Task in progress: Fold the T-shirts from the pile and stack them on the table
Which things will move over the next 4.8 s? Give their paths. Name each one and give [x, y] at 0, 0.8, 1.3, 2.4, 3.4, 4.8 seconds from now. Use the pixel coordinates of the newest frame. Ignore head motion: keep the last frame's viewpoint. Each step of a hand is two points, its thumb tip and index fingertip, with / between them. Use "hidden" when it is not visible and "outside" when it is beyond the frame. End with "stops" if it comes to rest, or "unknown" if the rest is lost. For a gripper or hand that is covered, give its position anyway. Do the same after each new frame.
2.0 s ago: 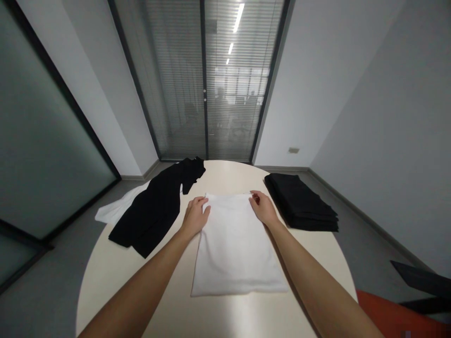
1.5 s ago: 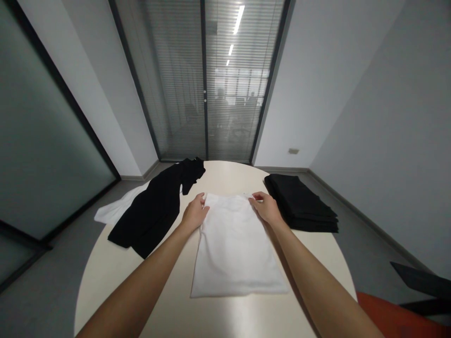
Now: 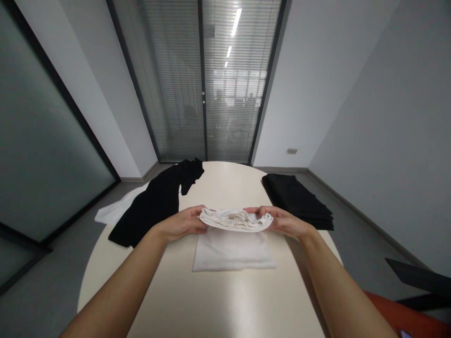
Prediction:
folded white T-shirt: [235, 235] [231, 230] [229, 229] [228, 227] [234, 232] [241, 226]
left hand: [211, 225]/[216, 214] [202, 247]/[204, 239] [211, 248]/[208, 238] [218, 239]/[215, 241] [222, 237]/[217, 238] [244, 253]/[240, 226]
right hand: [268, 228]/[263, 220] [265, 246]/[266, 236] [248, 240]/[257, 232] [238, 237]/[243, 239] [259, 216]/[253, 199] [249, 212]/[257, 219]

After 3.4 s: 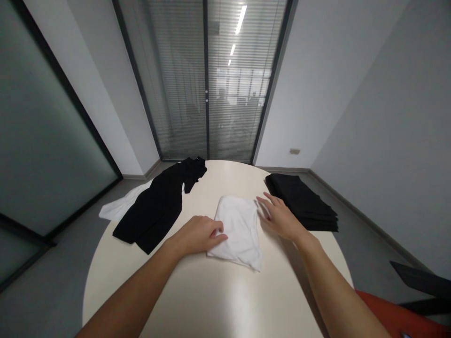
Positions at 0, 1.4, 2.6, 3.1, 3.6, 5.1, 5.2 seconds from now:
folded white T-shirt: [238, 231] [245, 225] [267, 211] [297, 183] hidden [302, 194] [302, 194]
black T-shirt with white lettering: [158, 205] [158, 205] [158, 205] [158, 205] [158, 205] [184, 199] [186, 200]
left hand: [226, 236]/[221, 236] [248, 252]/[244, 225] [224, 227]/[216, 208] [224, 227]/[216, 208] unknown
right hand: [263, 216]/[256, 198] [252, 212]/[260, 218] [271, 190]/[271, 186] [299, 165]/[304, 162] unknown

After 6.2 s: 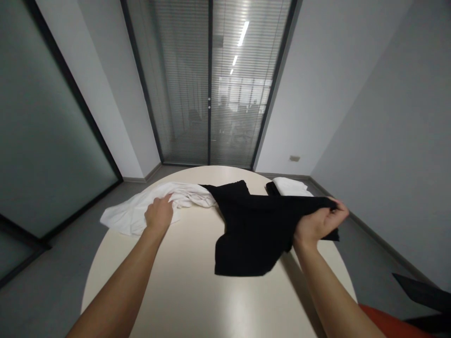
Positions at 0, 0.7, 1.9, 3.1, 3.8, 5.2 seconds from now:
black T-shirt with white lettering: [257, 225] [251, 254] [239, 267] [241, 278] stops
left hand: [170, 201]/[170, 195] [197, 209]/[196, 196] [209, 208]/[207, 201] [216, 219]/[215, 207] [215, 217]/[217, 223] [206, 206]/[207, 206]
right hand: [327, 206]/[323, 196] [233, 233]/[235, 212] [225, 251]/[224, 238] [235, 242]/[228, 235] [235, 231]/[231, 223] [239, 238]/[239, 227]

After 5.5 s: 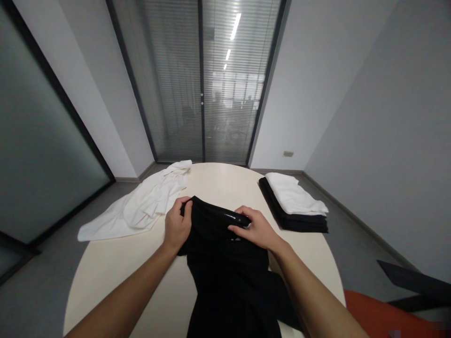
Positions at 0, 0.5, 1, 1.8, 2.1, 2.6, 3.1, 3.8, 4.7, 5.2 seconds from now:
black T-shirt with white lettering: [227, 274] [228, 272] [231, 273] [236, 270] [236, 271] [241, 264] [242, 264] [205, 249] [204, 246] [203, 241]
left hand: [190, 202]/[191, 200] [192, 204]/[194, 202] [191, 203]/[191, 199] [192, 215]/[191, 202] [205, 220]/[199, 199] [197, 217]/[190, 204] [208, 238]/[211, 226] [179, 204]/[182, 197] [186, 211]/[196, 204] [187, 207]/[193, 204]
right hand: [231, 227]/[236, 221] [252, 204]/[250, 200] [247, 209]/[254, 220] [257, 199]/[254, 192] [248, 224]/[249, 195] [251, 207]/[257, 187] [255, 203]/[256, 189] [266, 201]/[263, 187] [253, 229]/[237, 216] [249, 213]/[239, 210]

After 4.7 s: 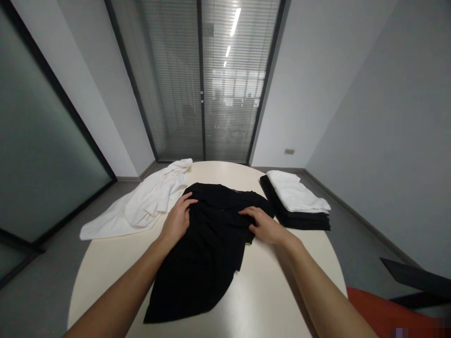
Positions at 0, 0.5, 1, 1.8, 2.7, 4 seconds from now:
black T-shirt with white lettering: [205, 244] [204, 239] [206, 243] [209, 241] [210, 230] [212, 214]
left hand: [187, 209]/[197, 202] [188, 206]/[194, 203] [209, 232]/[209, 203] [214, 251]/[224, 226] [221, 252]/[222, 237] [208, 219]/[207, 212]
right hand: [254, 227]/[238, 214] [251, 211]/[241, 208] [247, 212]/[241, 211] [241, 218]/[235, 217] [247, 212]/[247, 194] [246, 214]/[236, 210]

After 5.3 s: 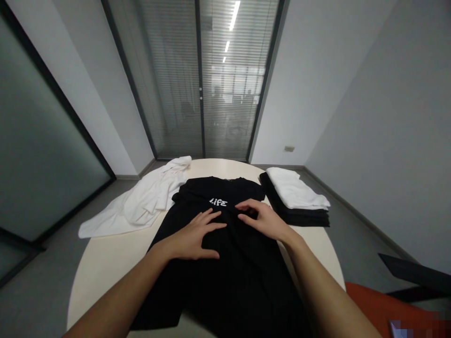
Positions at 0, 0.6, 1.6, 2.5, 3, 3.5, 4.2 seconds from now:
black T-shirt with white lettering: [225, 252] [226, 254] [219, 257] [219, 260] [219, 260] [224, 262] [227, 263]
left hand: [219, 257]/[227, 226] [213, 264]/[218, 257] [189, 210]/[190, 198] [194, 214]/[190, 208] [185, 202]/[187, 202] [207, 216]/[209, 219] [221, 243]/[228, 243]
right hand: [239, 217]/[236, 209] [241, 215]/[242, 212] [244, 213]/[246, 198] [248, 213]/[248, 206] [247, 213]/[249, 206] [248, 212]/[249, 205] [237, 217]/[232, 214]

